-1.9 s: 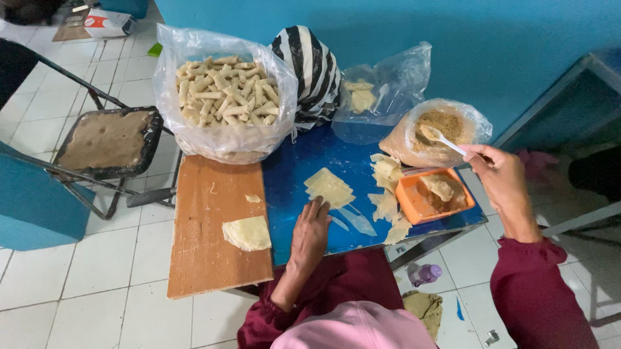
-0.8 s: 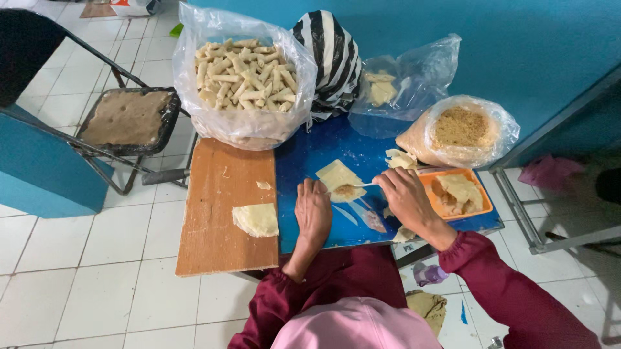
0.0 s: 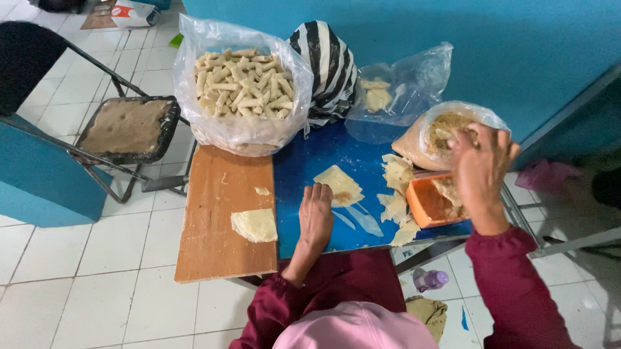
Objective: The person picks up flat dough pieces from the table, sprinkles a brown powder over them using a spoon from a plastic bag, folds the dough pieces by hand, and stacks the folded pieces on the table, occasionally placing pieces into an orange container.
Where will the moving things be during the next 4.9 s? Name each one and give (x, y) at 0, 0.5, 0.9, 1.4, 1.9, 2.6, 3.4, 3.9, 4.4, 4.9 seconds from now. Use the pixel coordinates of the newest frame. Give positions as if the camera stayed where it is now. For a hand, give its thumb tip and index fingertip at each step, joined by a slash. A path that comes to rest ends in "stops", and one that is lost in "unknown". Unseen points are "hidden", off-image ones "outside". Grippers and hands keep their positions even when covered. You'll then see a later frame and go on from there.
white plastic spoon: (408, 168) (460, 144) stops
left hand: (322, 202)/(327, 194) (329, 194)/(328, 189) (339, 191)/(335, 182) (346, 206)/(343, 190) (333, 190)/(341, 185) (335, 186)/(340, 184) (334, 185)/(338, 181) (335, 186)/(337, 181) (333, 183)/(336, 180) (338, 196)/(335, 183)
right hand: (452, 142)/(455, 136) (364, 197)/(366, 191) (358, 199)/(353, 189) (352, 196)/(348, 190) (347, 188)/(348, 183) (356, 199)/(346, 191) (360, 200)/(346, 191) (364, 210)/(340, 201) (347, 194)/(343, 188) (345, 193)/(344, 190)

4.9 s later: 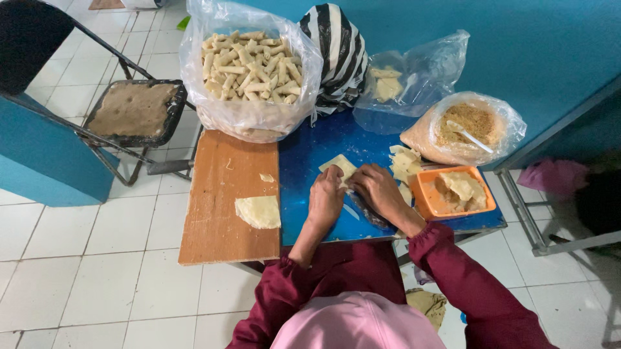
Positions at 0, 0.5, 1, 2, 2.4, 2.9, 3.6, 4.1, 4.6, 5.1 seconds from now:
thin pale dough wrapper: hidden hidden hidden hidden (344, 177) (344, 177) (344, 177) (355, 173) (362, 200) (348, 207)
left hand: (343, 186)/(341, 173) (342, 185)/(337, 177) (340, 179)/(342, 179) (337, 190)/(337, 175) (333, 199)/(339, 185) (333, 197)/(339, 184) (330, 163)/(327, 161) (346, 163)/(344, 156) (349, 194)/(343, 184) (336, 203)/(330, 187)
right hand: (350, 184)/(349, 180) (348, 181)/(348, 179) (348, 184)/(348, 177) (354, 185)/(347, 175) (357, 165)/(340, 149) (354, 167)/(347, 163) (470, 117)/(466, 102) (481, 150)/(479, 142) (499, 148)/(499, 148) (495, 155)/(492, 148)

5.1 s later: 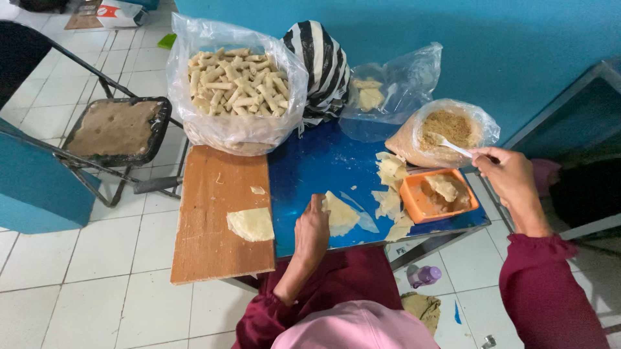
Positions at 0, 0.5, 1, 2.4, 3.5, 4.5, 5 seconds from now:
white plastic spoon: (452, 146) (455, 143) (364, 205) (454, 138) stops
left hand: (327, 211)/(321, 196) (323, 225)/(312, 200) (318, 229)/(314, 211) (331, 239)/(326, 214) (335, 237)/(333, 223) (328, 219)/(332, 220) (336, 224)/(334, 218)
right hand: (475, 157)/(471, 151) (479, 154)/(472, 148) (392, 211)/(385, 208) (474, 148)/(475, 141) (350, 226)/(347, 220) (342, 222)/(341, 216) (343, 224)/(341, 215)

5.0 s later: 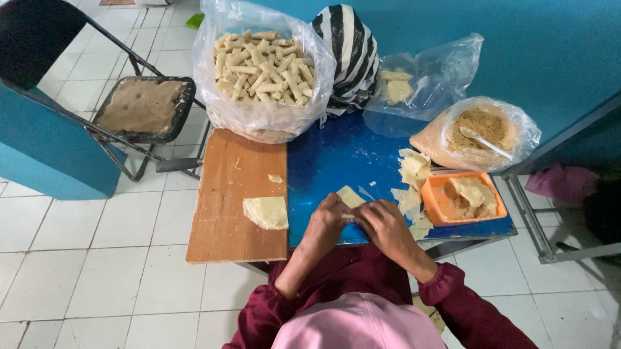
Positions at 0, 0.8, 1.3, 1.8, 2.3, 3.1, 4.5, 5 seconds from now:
white plastic spoon: (487, 143) (487, 143) (487, 143) (487, 143) (487, 143) (482, 141) (488, 143) (379, 204)
thin pale dough wrapper: (350, 204) (350, 202) (350, 203) (352, 199) (370, 170) hidden hidden hidden
left hand: (350, 219)/(349, 212) (344, 211)/(347, 208) (345, 213)/(346, 203) (339, 216)/(332, 198) (341, 215)/(329, 196) (337, 212)/(327, 198) (335, 212)/(331, 213) (335, 214)/(333, 201)
right hand: (358, 219)/(357, 210) (358, 213)/(357, 208) (364, 219)/(360, 207) (365, 200)/(350, 177) (376, 171)/(368, 160) (494, 149)/(501, 140) (503, 153)/(499, 145) (395, 210)/(386, 202)

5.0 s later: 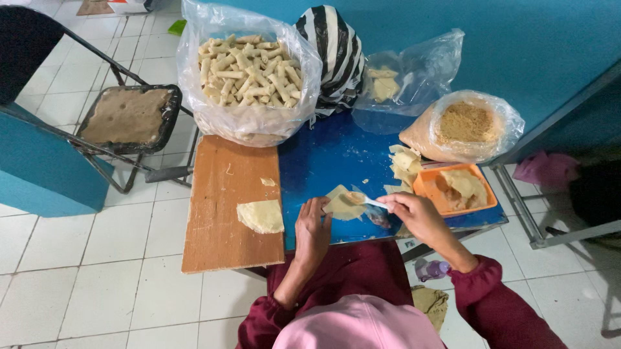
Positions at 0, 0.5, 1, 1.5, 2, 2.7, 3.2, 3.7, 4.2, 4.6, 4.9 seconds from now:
white plastic spoon: (373, 202) (361, 207) (408, 176) (468, 136) stops
left hand: (330, 214)/(327, 201) (331, 212)/(335, 202) (330, 213)/(331, 199) (329, 214)/(330, 201) (330, 212)/(330, 200) (345, 222)/(339, 204) (339, 208)/(341, 208) (341, 209)/(341, 204) (337, 202)/(339, 204) (338, 197)/(338, 199) (339, 205)/(340, 196)
right hand: (389, 206)/(379, 199) (387, 216)/(373, 202) (429, 191)/(425, 179) (398, 178)/(397, 171) (366, 208)/(370, 204) (360, 216)/(356, 209) (356, 203)/(354, 198) (355, 210)/(350, 200) (352, 203)/(349, 201) (348, 204)/(348, 196) (352, 203)/(349, 194)

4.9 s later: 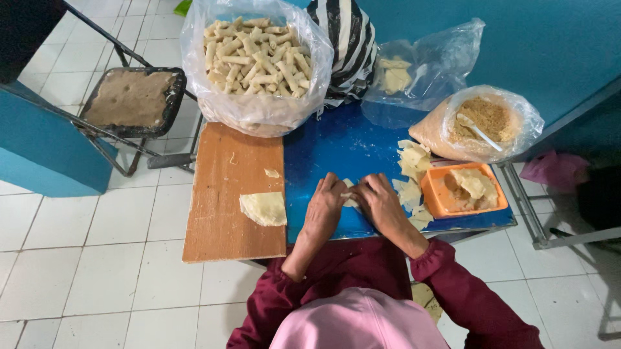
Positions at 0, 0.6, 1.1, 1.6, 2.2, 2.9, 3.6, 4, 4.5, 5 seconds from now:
white plastic spoon: (481, 134) (481, 134) (481, 134) (481, 134) (475, 130) (480, 129) (360, 199) (360, 203) (474, 139) (491, 130)
thin pale dough wrapper: (348, 193) (351, 184) (345, 180) (299, 61) stops
left hand: (343, 199)/(344, 190) (339, 187)/(343, 184) (333, 194)/(326, 189) (342, 186)/(338, 183) (351, 193)/(350, 180) (333, 206)/(333, 187) (328, 209)/(323, 189) (335, 205)/(329, 186) (340, 218)/(337, 198) (338, 209)/(336, 202)
right hand: (356, 197)/(353, 188) (365, 195)/(352, 179) (357, 185)/(349, 175) (372, 53)/(356, 41) (479, 135)/(484, 123) (488, 131)/(486, 124) (371, 199)/(367, 197) (377, 211)/(366, 202) (489, 160)/(486, 157) (377, 210)/(376, 203)

